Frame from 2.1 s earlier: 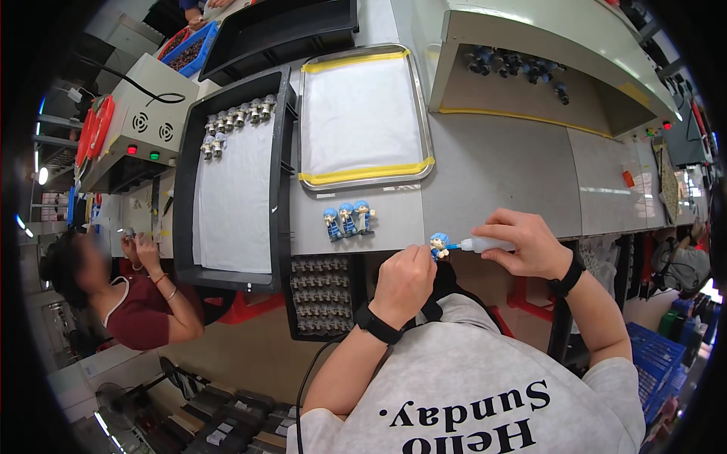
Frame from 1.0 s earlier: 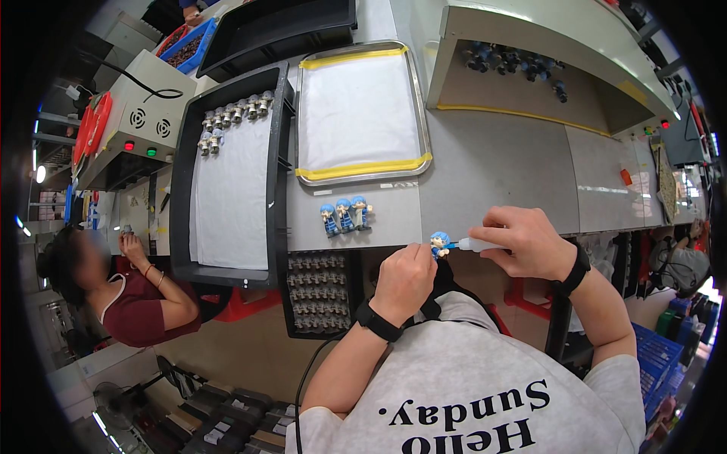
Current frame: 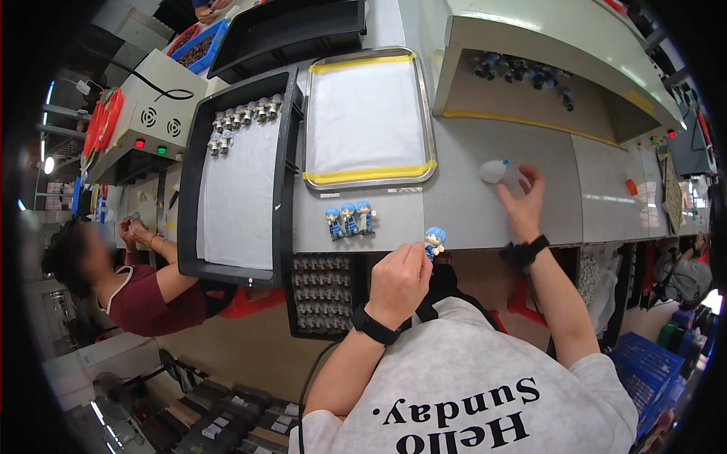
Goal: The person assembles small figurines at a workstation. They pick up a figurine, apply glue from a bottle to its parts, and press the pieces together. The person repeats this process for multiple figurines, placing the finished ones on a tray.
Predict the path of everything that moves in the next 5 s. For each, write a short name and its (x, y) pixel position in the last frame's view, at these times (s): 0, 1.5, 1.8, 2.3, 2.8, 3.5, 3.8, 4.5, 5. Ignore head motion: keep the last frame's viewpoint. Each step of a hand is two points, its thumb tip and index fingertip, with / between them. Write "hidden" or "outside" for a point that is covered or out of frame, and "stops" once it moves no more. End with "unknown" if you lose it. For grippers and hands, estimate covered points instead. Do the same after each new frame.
blue-haired figurine: (434, 242) (468, 245) (470, 249) (473, 254) (474, 257) (471, 259) (471, 260) (470, 260) (459, 246)
left hand: (424, 255)/(425, 250) (456, 264)/(460, 250) (458, 269)/(463, 254) (460, 274)/(465, 259) (462, 277)/(466, 260) (462, 278)/(466, 262) (461, 279)/(466, 262) (459, 278)/(464, 261) (451, 267)/(455, 247)
right hand: (499, 188)/(520, 169) (466, 259)/(472, 253) (469, 262)/(475, 256) unknown

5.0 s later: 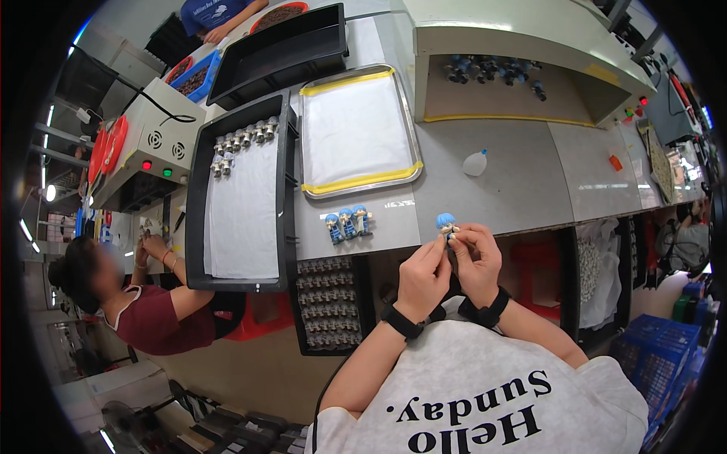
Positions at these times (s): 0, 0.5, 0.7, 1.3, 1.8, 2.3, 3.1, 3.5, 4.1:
blue-haired figurine: (448, 228) (411, 225) (404, 224) (378, 216) stops
blue-haired figurine: hidden hidden hidden hidden hidden hidden (543, 164) (513, 216) (490, 223)
left hand: (445, 254)/(446, 234) (415, 248)/(410, 226) (409, 247)/(401, 227) (383, 248)/(378, 236) (434, 254)/(432, 245) (430, 283)/(425, 275) (508, 229)/(500, 194) (520, 228)/(511, 197) (500, 237)/(488, 207)
right hand: (454, 240)/(457, 235) (421, 236)/(422, 228) (412, 233)/(415, 225) (385, 224)/(386, 216) (527, 179)/(527, 171) (525, 85)/(526, 80) (548, 164)/(542, 153) (577, 141)/(574, 137) (606, 129)/(613, 129)

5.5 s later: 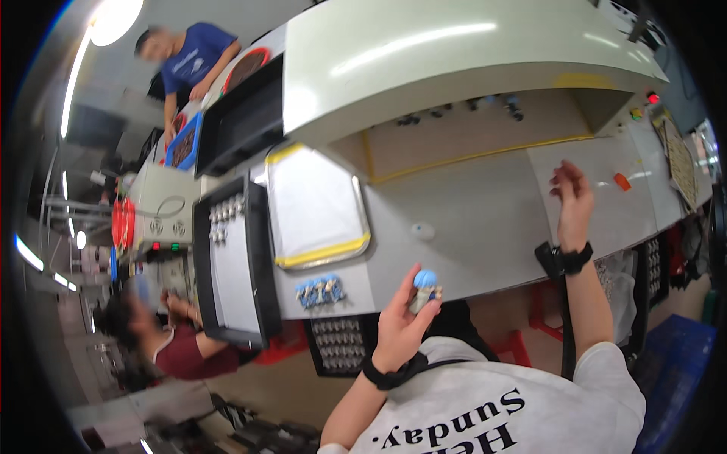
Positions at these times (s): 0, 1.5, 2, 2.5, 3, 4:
small white glue bottle with blue nozzle: (423, 232) (423, 232) (423, 232) (423, 232) (423, 243) (409, 306)
blue-haired figurine: (424, 289) (388, 317) (385, 317) stops
left hand: (436, 304)/(416, 265) (379, 326)/(385, 318) (375, 323)/(377, 316) (373, 325)/(374, 320) (372, 326)/(373, 323) (374, 326)/(374, 326)
right hand: (560, 174)/(560, 162) (387, 319)/(382, 297) (388, 315)/(385, 296) (429, 239)/(451, 200) (421, 256)/(416, 234) (425, 307)/(403, 296)

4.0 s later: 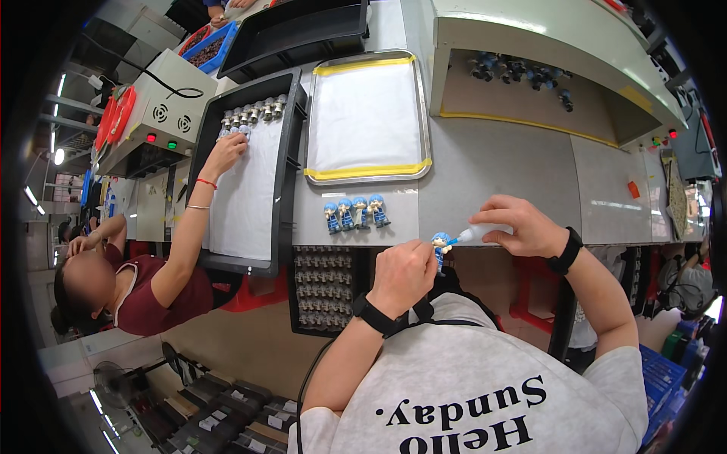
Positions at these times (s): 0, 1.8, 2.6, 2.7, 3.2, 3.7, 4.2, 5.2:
small white glue bottle with blue nozzle: (479, 234) (475, 238) (503, 182) stops
blue-haired figurine: (440, 249) (441, 249) (445, 236) (444, 235) (450, 231) (457, 240) (456, 247) (463, 246)
left hand: (431, 253)/(429, 255) (433, 254)/(428, 257) (433, 244)/(437, 239) (433, 244)/(437, 238) (441, 242)/(443, 233) (448, 258)/(452, 241) (452, 267)/(453, 248) (462, 270)/(461, 252)
right hand: (491, 239)/(475, 222) (496, 239)/(480, 228) (508, 188)/(518, 171) (508, 193)/(519, 176) (452, 251)/(455, 238) (461, 258)/(461, 250) (461, 265)/(461, 254) (473, 261)/(470, 250)

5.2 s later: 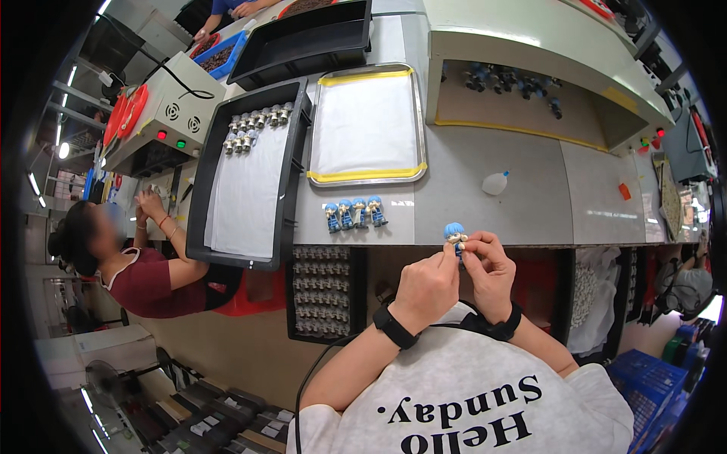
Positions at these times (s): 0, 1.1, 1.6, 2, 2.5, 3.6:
blue-haired figurine: (457, 239) (455, 236) (453, 234) (450, 232) (449, 230) (419, 224)
left hand: (455, 262)/(454, 245) (455, 261)/(453, 241) (452, 259)/(450, 239) (450, 257)/(448, 237) (449, 255)/(447, 234) (416, 241)/(416, 224)
right hand: (466, 254)/(463, 244) (464, 251)/(461, 243) (461, 247)/(459, 239) (459, 245)/(456, 237) (458, 244)/(454, 234) (427, 236)/(425, 228)

